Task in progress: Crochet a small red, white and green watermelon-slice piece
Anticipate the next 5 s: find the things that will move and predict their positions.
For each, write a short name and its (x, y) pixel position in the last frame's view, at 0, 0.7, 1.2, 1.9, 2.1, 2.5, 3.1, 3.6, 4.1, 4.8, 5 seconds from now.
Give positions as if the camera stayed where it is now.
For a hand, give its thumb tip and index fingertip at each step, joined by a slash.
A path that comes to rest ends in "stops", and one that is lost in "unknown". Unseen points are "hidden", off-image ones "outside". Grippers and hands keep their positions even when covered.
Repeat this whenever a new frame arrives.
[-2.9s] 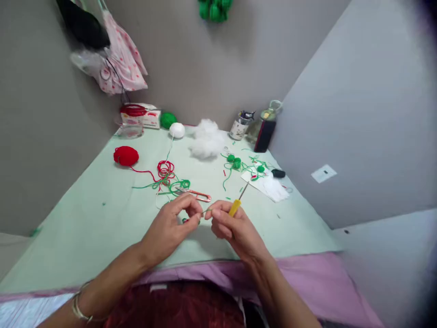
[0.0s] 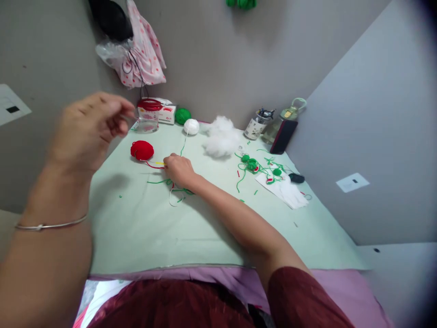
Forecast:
yellow-handled crochet hook: (160, 164) (235, 130) (248, 141) (232, 150) (233, 154) (248, 170) (246, 206) (249, 216) (252, 203) (242, 210) (249, 206)
red yarn strand: (164, 168) (207, 150) (195, 142) (202, 168) (204, 162) (186, 146) (226, 209) (212, 203) (215, 223) (221, 225) (227, 225)
right hand: (167, 167)/(165, 169) (211, 136)/(213, 138) (224, 147)/(226, 149) (214, 159)/(214, 160) (211, 165)/(209, 164) (231, 177)/(231, 184) (227, 208)/(224, 222) (239, 207)/(236, 225) (234, 200)/(228, 211) (221, 212)/(220, 219) (234, 208)/(232, 213)

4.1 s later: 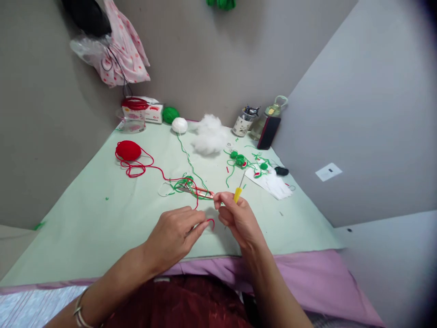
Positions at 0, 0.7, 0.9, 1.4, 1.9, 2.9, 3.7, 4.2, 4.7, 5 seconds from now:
yellow-handled crochet hook: (237, 195) (228, 202) (235, 198) (231, 207) (227, 209) (226, 205) (227, 205) (233, 203) (239, 233) (228, 254)
red yarn strand: (201, 215) (207, 216) (212, 216) (205, 215) (204, 211) (201, 209) (200, 210) stops
left hand: (205, 220)/(200, 232) (208, 228)/(205, 239) (205, 222)/(204, 229) (195, 210)/(203, 210) (197, 203)/(200, 198) (197, 212)/(195, 214) (197, 209)/(200, 209) (200, 210)/(197, 216) stops
right hand: (219, 193)/(215, 204) (208, 205)/(208, 213) (220, 201)/(219, 206) (207, 210)/(206, 212) (204, 211)/(201, 219) (202, 207)/(203, 211) (203, 204)/(203, 207) (220, 195)/(207, 206) (219, 226)/(214, 220) (208, 228)/(203, 220)

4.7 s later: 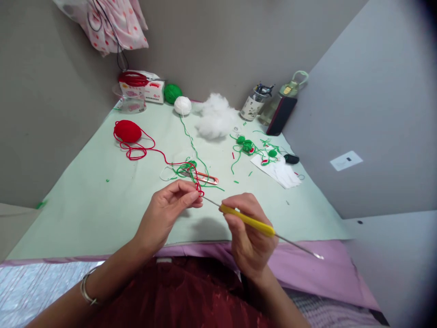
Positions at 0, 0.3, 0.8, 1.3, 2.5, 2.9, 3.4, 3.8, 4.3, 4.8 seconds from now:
yellow-handled crochet hook: (249, 221) (236, 243) (255, 235) (248, 228) (249, 203) (258, 207) (231, 237) (244, 219) (246, 199) (258, 195)
red yarn strand: (200, 192) (201, 194) (204, 198) (206, 200) (210, 203) (217, 197) (206, 188) (209, 193) (212, 198) (209, 196)
left hand: (199, 191)/(196, 199) (202, 194)/(199, 201) (203, 195)/(202, 201) (207, 198)/(205, 205) (180, 152)/(183, 185) (212, 190)/(221, 177) (217, 193)/(216, 174) (218, 193)/(212, 167) (222, 204)/(220, 177) (211, 191)/(214, 180)
right hand: (226, 213)/(220, 207) (213, 214)/(208, 206) (227, 217)/(214, 210) (221, 211)/(210, 204) (230, 200)/(217, 201) (237, 198)/(225, 197) (215, 206)/(207, 195) (222, 199)/(212, 194) (220, 195)/(215, 194) (238, 193)/(225, 193)

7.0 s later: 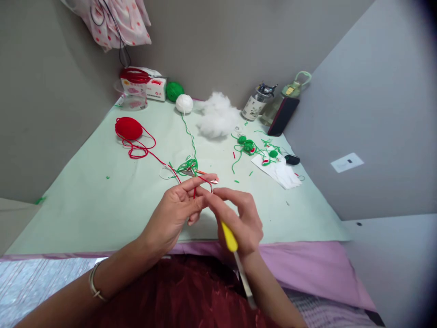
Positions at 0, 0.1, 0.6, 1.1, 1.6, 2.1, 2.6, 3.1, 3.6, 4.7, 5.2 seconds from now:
yellow-handled crochet hook: (229, 237) (234, 237) (262, 197) (264, 196) (255, 194) (267, 201) (265, 200) (263, 202) (253, 196) (265, 221) (258, 198)
left hand: (218, 193)/(219, 178) (217, 194)/(220, 181) (212, 192)/(214, 180) (208, 189)/(212, 177) (214, 194)/(216, 181) (211, 190)/(211, 190) (215, 191)/(212, 192) (218, 194)/(214, 191) (219, 197)/(214, 174) (219, 194)/(213, 180) (219, 196)/(205, 166)
right hand: (213, 204)/(205, 196) (216, 205)/(208, 198) (246, 190)/(234, 191) (242, 191)/(231, 190) (235, 190)/(230, 191) (246, 193)/(237, 194) (243, 194)/(235, 194) (240, 195)/(231, 194) (234, 192)/(224, 192) (238, 204)/(229, 199) (238, 194)/(229, 193)

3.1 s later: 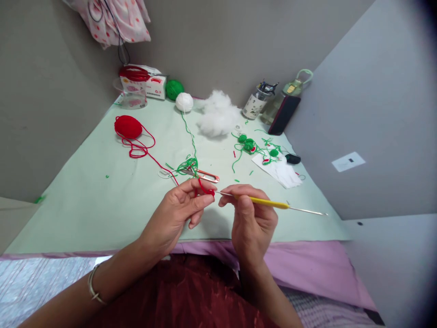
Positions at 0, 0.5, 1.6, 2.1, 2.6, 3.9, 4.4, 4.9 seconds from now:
yellow-handled crochet hook: (265, 202) (254, 196) (267, 221) (259, 197) (263, 188) (278, 205) (264, 209) (268, 190)
red yarn strand: (210, 192) (211, 194) (212, 193) (213, 196) (227, 199) (220, 195) (216, 191) (216, 191)
left hand: (219, 194)/(214, 191) (220, 196)/(214, 174) (219, 193)/(214, 180) (219, 195)/(206, 166) (194, 193)/(198, 185) (223, 193)/(228, 180) (222, 194)/(219, 162) (215, 184)/(217, 169)
right hand: (241, 195)/(232, 194) (235, 191)/(225, 192) (239, 204)/(230, 199) (239, 194)/(230, 193) (252, 184)/(243, 189) (251, 197)/(239, 198) (226, 197)/(220, 191) (244, 187)/(234, 188)

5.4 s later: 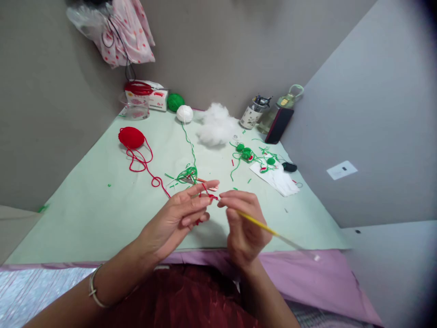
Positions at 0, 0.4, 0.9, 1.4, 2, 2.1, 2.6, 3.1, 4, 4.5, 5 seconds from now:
yellow-handled crochet hook: (255, 222) (255, 209) (266, 214) (254, 205) (261, 202) (250, 211) (264, 205) (253, 224) (266, 207) (255, 204) (258, 199)
left hand: (214, 195)/(218, 184) (220, 203)/(222, 187) (216, 196)/(218, 185) (219, 204)/(220, 187) (213, 195)/(214, 181) (216, 197)/(214, 177) (212, 194)/(215, 181) (213, 196)/(217, 184) (212, 196)/(215, 186) (213, 199)/(218, 188) (215, 200)/(216, 185)
right hand: (229, 208)/(220, 201) (228, 199)/(219, 198) (241, 203)/(234, 198) (231, 198)/(226, 197) (239, 197)/(230, 197) (226, 201)/(218, 197) (239, 202)/(230, 201) (227, 208)/(217, 201) (244, 199)/(236, 200) (232, 199)/(224, 197) (241, 195)/(233, 198)

